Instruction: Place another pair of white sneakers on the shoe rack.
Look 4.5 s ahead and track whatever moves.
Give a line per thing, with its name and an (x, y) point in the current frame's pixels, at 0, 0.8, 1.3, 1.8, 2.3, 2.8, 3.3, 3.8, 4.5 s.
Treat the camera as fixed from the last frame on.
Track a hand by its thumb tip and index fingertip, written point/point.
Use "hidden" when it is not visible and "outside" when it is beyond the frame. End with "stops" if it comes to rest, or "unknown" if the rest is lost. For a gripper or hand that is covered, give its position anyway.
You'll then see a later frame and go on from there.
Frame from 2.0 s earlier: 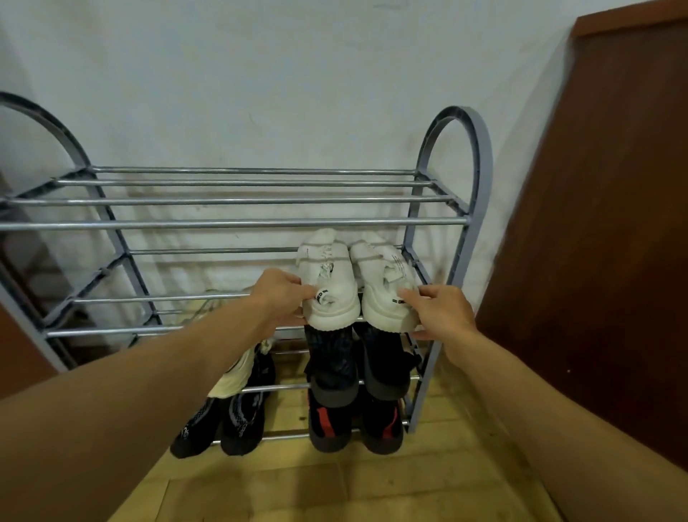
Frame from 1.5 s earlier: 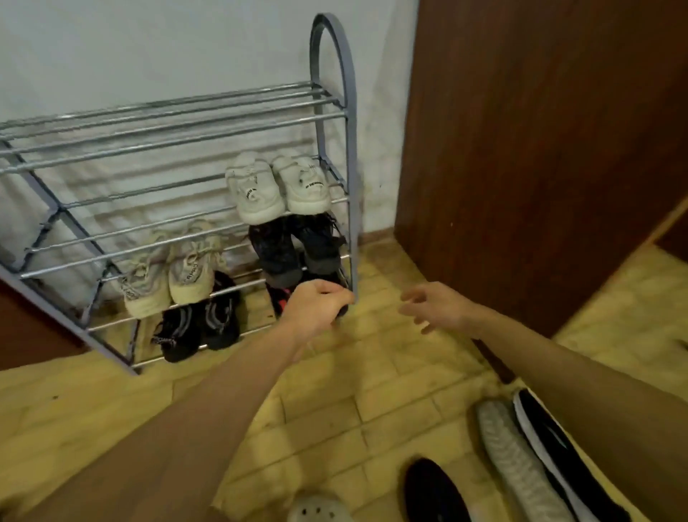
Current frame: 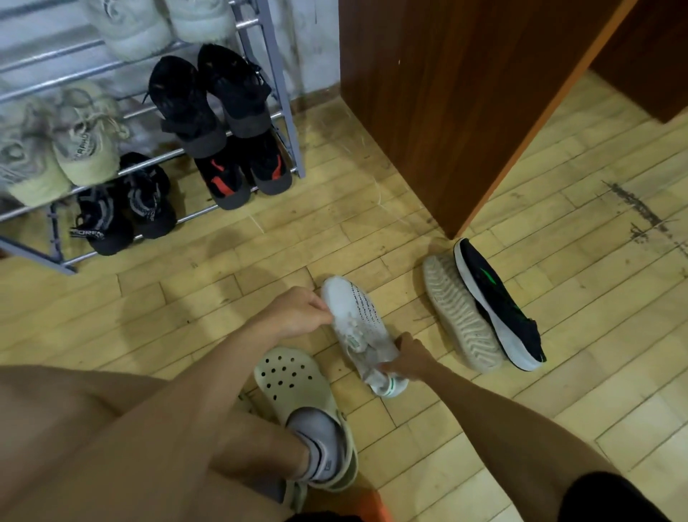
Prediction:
white sneaker with green heel stripe: (363, 334) (219, 154) hidden outside outside outside outside (15, 498) outside
left hand: (335, 316)/(332, 312) (274, 208)/(264, 221) outside outside outside outside outside outside outside
right hand: (373, 370)/(398, 344) (299, 216)/(292, 208) outside outside (76, 454)/(94, 436) (92, 464)/(114, 442) (113, 445)/(113, 445) (133, 432)/(128, 430) (73, 452)/(71, 445)

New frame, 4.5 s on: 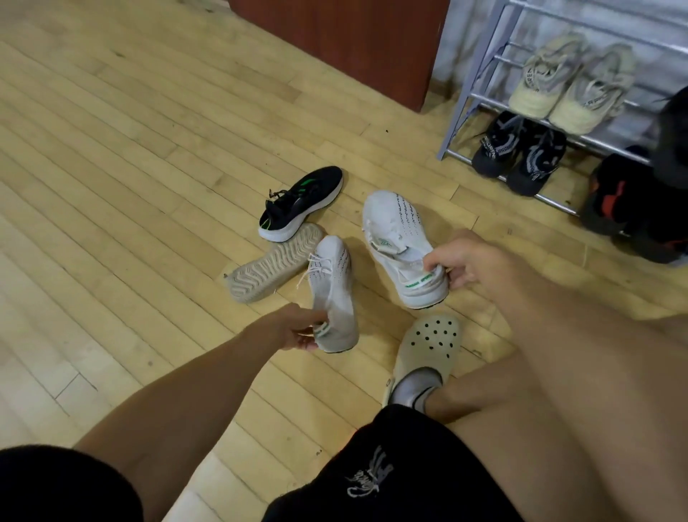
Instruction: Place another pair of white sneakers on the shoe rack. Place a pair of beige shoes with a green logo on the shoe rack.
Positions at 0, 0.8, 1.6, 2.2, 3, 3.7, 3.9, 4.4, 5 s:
white sneaker with green heel stripe: (402, 249) outside (686, 17) outside stops
white sneaker with green heel stripe: (332, 294) (617, 8) outside outside stops
beige shoe with green logo: (274, 264) (274, 264) (274, 264) (274, 264) (289, 270) (345, 299) (338, 306) (338, 317) (496, 120)
left hand: (331, 325)/(324, 327) (576, 50)/(556, 59) outside (349, 183)/(343, 193) (275, 291)/(260, 280) (330, 333)/(332, 320) (318, 318)/(314, 301) (318, 353)/(310, 342) (445, 185)/(438, 158)
right hand: (428, 273)/(428, 268) outside outside (428, 171)/(430, 180) (381, 244)/(379, 242) (391, 252)/(388, 252) (398, 261)/(394, 259) (413, 268)/(408, 265) (562, 165)/(561, 171)

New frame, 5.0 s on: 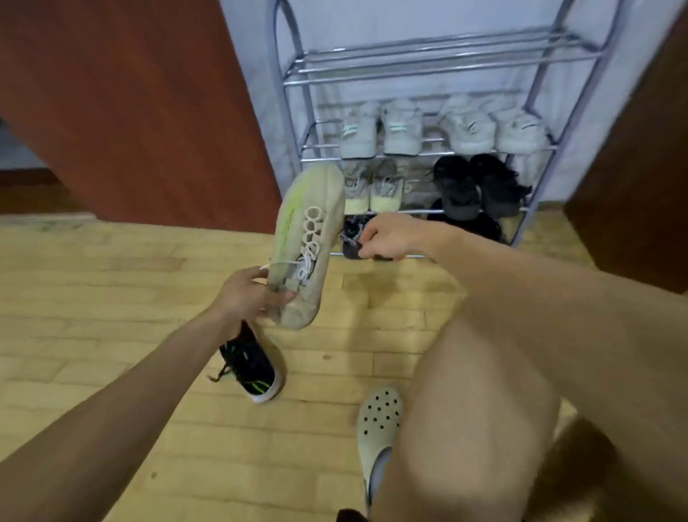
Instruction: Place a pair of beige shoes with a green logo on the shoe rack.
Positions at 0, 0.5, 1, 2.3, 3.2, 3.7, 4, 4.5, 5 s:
beige shoe with green logo: (306, 244) (619, 139) (640, 344) (538, 356) (510, 348) (519, 232) (489, 86) (467, 53) (468, 62)
beige shoe with green logo: hidden outside outside (628, 439) (564, 417) (616, 262) (614, 92) (548, 27) (529, 38)
left hand: (297, 299)/(288, 279) (600, 198)/(587, 190) (641, 380)/(623, 368) (557, 390)/(535, 378) (527, 375)/(510, 363) (549, 267)/(528, 259) (529, 103)/(510, 103) (503, 29)/(484, 26) (518, 16)/(473, 26)
right hand: (360, 254)/(368, 254) outside/(681, 261) outside (603, 476)/(644, 489) (575, 463)/(587, 474) (633, 327)/(641, 316) (624, 156)/(636, 148) (567, 34)/(577, 35) (578, 44)/(576, 50)

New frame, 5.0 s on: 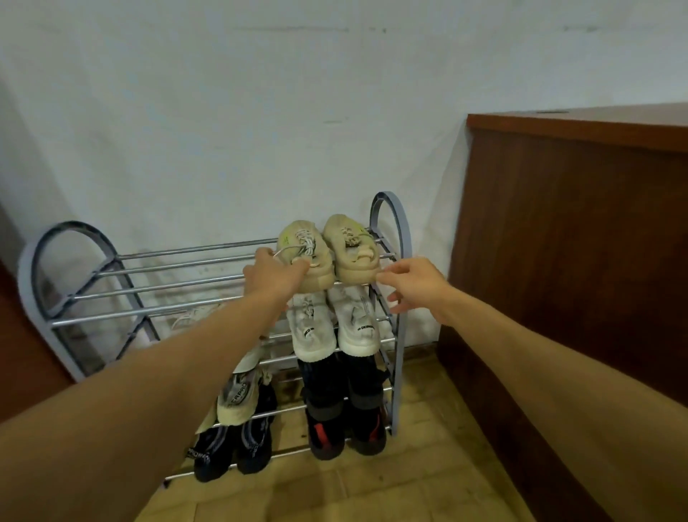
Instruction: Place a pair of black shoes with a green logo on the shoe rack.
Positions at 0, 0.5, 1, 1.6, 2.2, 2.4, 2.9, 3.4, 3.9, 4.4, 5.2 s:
black shoe with green logo: outside outside outside outside (331, 466) (203, 443) outside outside outside outside (200, 259)
black shoe with green logo: hidden hidden hidden hidden hidden outside outside outside outside outside (76, 281)
left hand: (313, 259)/(280, 255) outside outside outside outside outside outside outside outside outside (34, 322)/(41, 326)
right hand: (376, 277)/(379, 275) outside outside outside outside outside outside outside outside outside (181, 301)/(185, 290)

